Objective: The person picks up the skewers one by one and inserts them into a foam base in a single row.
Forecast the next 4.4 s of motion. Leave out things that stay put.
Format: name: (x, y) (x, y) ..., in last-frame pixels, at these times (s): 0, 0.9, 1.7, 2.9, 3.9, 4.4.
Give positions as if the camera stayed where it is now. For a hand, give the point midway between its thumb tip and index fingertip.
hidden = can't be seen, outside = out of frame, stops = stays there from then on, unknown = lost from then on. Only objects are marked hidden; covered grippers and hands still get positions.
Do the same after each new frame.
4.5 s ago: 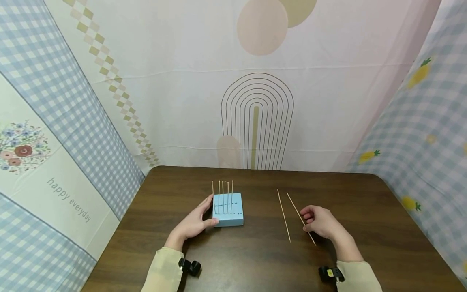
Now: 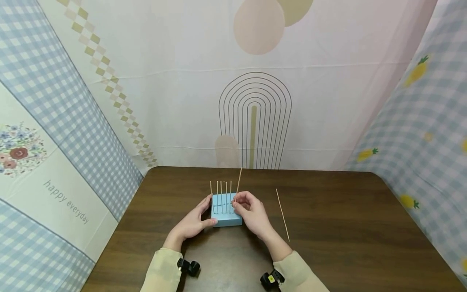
thin wooden skewer: (238, 187) (235, 194) stops

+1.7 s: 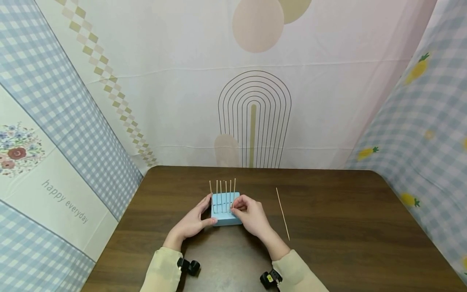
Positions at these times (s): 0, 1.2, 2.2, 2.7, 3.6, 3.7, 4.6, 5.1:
right hand: (234, 208) (234, 209) (233, 208) (232, 208) (231, 207) (231, 207) (281, 206) (282, 213)

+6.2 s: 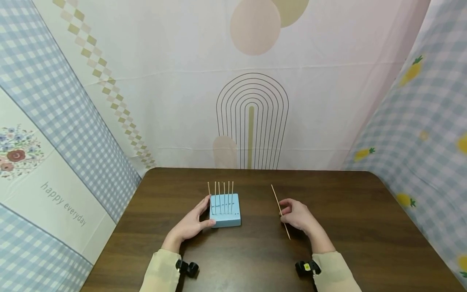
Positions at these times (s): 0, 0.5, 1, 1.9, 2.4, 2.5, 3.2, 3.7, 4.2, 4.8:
thin wooden skewer: (281, 212) (276, 207) (273, 200) (249, 190) (246, 185) (245, 187) (240, 194) (240, 199) stops
right hand: (281, 212) (276, 208) (274, 202) (245, 200) (241, 201) (241, 201) (238, 205) (238, 209) stops

